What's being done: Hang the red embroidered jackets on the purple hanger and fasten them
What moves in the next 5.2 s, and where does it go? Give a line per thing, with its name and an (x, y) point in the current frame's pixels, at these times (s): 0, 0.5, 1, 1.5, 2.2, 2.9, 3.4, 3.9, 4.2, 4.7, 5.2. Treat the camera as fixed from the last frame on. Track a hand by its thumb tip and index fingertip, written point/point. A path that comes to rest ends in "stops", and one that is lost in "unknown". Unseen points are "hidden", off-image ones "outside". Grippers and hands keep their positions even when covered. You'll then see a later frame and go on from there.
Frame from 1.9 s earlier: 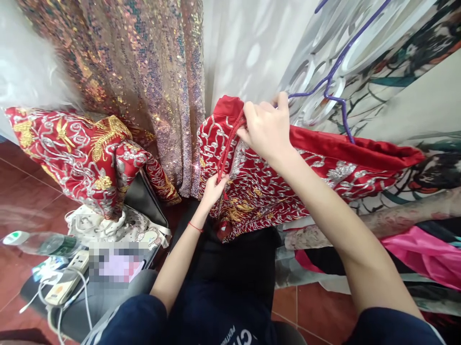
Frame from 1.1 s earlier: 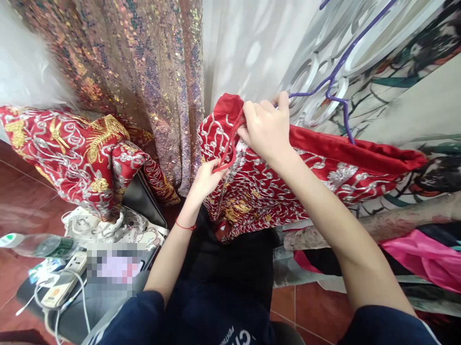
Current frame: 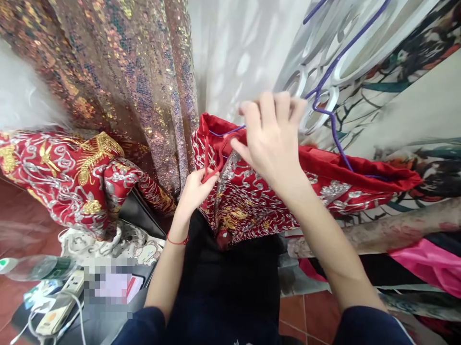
red embroidered skirt with waist ties: (263, 195) (273, 184) (272, 184) (271, 180) (275, 185) stops
left hand: (217, 176)/(218, 182) (214, 189)/(217, 189) (214, 201)/(214, 197) (216, 193)/(218, 195) (220, 196)/(219, 202) (219, 212)/(219, 212) (215, 211)/(222, 210) (213, 195)/(217, 189) (222, 191)/(221, 188) (212, 197)/(211, 187) (192, 192)/(197, 195)
right hand: (233, 130)/(241, 120) (218, 183)/(216, 193) (215, 187)/(215, 189) (216, 189)/(217, 189) (227, 158)/(228, 162) (219, 192)/(215, 198) (224, 199)/(220, 199) (227, 196)/(223, 206) (231, 197)/(228, 200) (226, 199)/(219, 201) (228, 202)/(223, 200)

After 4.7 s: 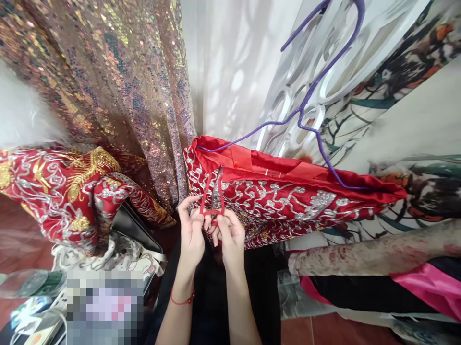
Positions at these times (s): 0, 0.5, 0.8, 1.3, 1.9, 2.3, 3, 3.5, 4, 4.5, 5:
red embroidered skirt with waist ties: (270, 199) (269, 200) (269, 202) (268, 201) (270, 203) (250, 207) (239, 214) (248, 220) (248, 223) (246, 223) (251, 222)
left hand: (203, 213)/(202, 201) (183, 207)/(189, 210) (188, 206)/(198, 212) (183, 209)/(180, 211) (206, 208)/(207, 212) (180, 180)/(181, 175) (197, 152)/(200, 156) (196, 164)/(203, 161) (220, 183)/(217, 181) (217, 168)/(215, 171) (194, 147)/(194, 148)
right hand: (217, 214)/(212, 216) (219, 218)/(216, 214) (220, 215)/(219, 208) (210, 215)/(209, 215) (213, 211)/(208, 217) (254, 193)/(252, 192) (243, 159)/(235, 165) (227, 181)/(225, 183) (224, 174)/(212, 169) (225, 167)/(217, 164) (253, 164)/(247, 164)

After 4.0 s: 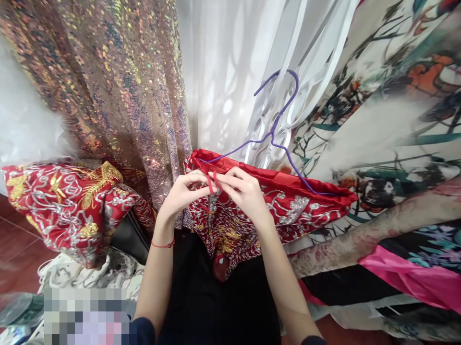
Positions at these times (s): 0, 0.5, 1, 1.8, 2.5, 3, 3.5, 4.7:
red embroidered skirt with waist ties: (241, 220) (240, 222) (244, 221) (250, 209) (248, 205) (248, 207) (243, 216) (249, 215)
red jacket with gold embroidery: (72, 209) (72, 209) (72, 209) (72, 209) (72, 209) (72, 209) (72, 209) (81, 204)
left hand: (217, 188)/(214, 188) (214, 176)/(213, 180) (194, 161)/(194, 161) (197, 161)/(206, 148) (188, 147)/(193, 144) (189, 164)/(196, 161) (188, 192)/(187, 171) (94, 258)/(62, 254)
right hand: (220, 181)/(210, 178) (221, 176)/(214, 174) (243, 174)/(239, 174) (286, 192)/(284, 191) (317, 179)/(320, 178) (311, 185)/(311, 185) (283, 190)/(308, 179) (81, 249)/(77, 243)

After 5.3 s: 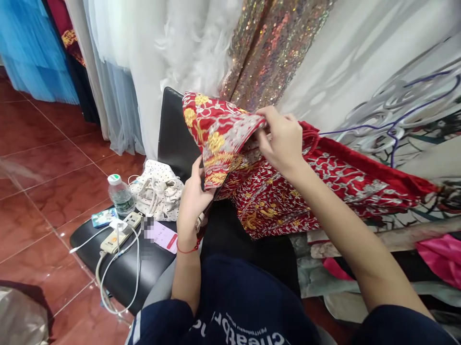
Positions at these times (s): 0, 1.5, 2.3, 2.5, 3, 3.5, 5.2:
red jacket with gold embroidery: (223, 142) (257, 157) (247, 175) (255, 166) (282, 183) (291, 174) (301, 139)
left hand: (219, 179)/(207, 157) (278, 141)/(271, 151) (275, 126)/(268, 129) (293, 123)/(285, 127) (349, 126)/(330, 120) (362, 123)/(338, 134) (284, 137)/(277, 136)

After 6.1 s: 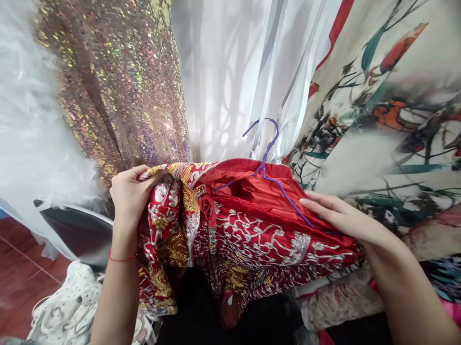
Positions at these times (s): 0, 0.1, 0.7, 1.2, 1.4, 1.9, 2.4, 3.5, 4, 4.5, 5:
red jacket with gold embroidery: (180, 206) (178, 201) (189, 207) (191, 186) (179, 189) (177, 219) (177, 213) (182, 223) (193, 213) (200, 199) (316, 217)
left hand: (162, 172)/(156, 180) (165, 160)/(158, 170) (208, 191)/(181, 177) (180, 181)/(177, 166) (162, 175)/(161, 158) (182, 196)/(173, 182) (185, 179)/(184, 178) (188, 183)/(187, 179) (246, 199)/(246, 186) (284, 229)/(265, 205) (291, 202)/(295, 179)
right hand: (297, 197)/(291, 203) (315, 185)/(308, 195) (301, 197)/(301, 205) (280, 205)/(272, 206) (283, 202)/(290, 228) (288, 217)/(279, 217) (305, 201)/(298, 199) (309, 214)/(301, 212) (309, 213)/(297, 210) (287, 252)/(283, 265) (409, 259)/(400, 263)

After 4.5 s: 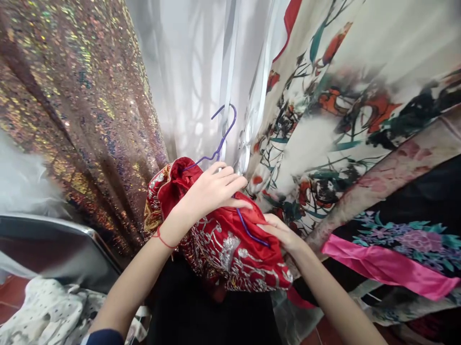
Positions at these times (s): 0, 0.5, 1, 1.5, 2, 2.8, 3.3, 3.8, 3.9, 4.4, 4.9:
red jacket with gold embroidery: (173, 192) (277, 195) (196, 198) (203, 196) (211, 205) (233, 223) (235, 219) (228, 221) (229, 220) (226, 211) (231, 213)
left hand: (251, 208)/(235, 190) (258, 185)/(260, 165) (259, 188)/(261, 167) (268, 190)/(260, 167) (244, 204)/(259, 183) (237, 236)/(241, 231) (233, 211)/(231, 222) (235, 247)/(233, 245) (235, 254)/(233, 257) (217, 223)/(216, 230) (220, 257)/(217, 255)
right hand: (254, 227)/(253, 240) (336, 216)/(332, 221) (275, 231)/(275, 236) (312, 224)/(303, 226) (275, 246)/(272, 245) (291, 215)/(286, 205) (324, 207)/(319, 216) (286, 243)/(302, 232) (287, 244)/(296, 238) (277, 238)/(286, 249) (246, 241)/(263, 228)

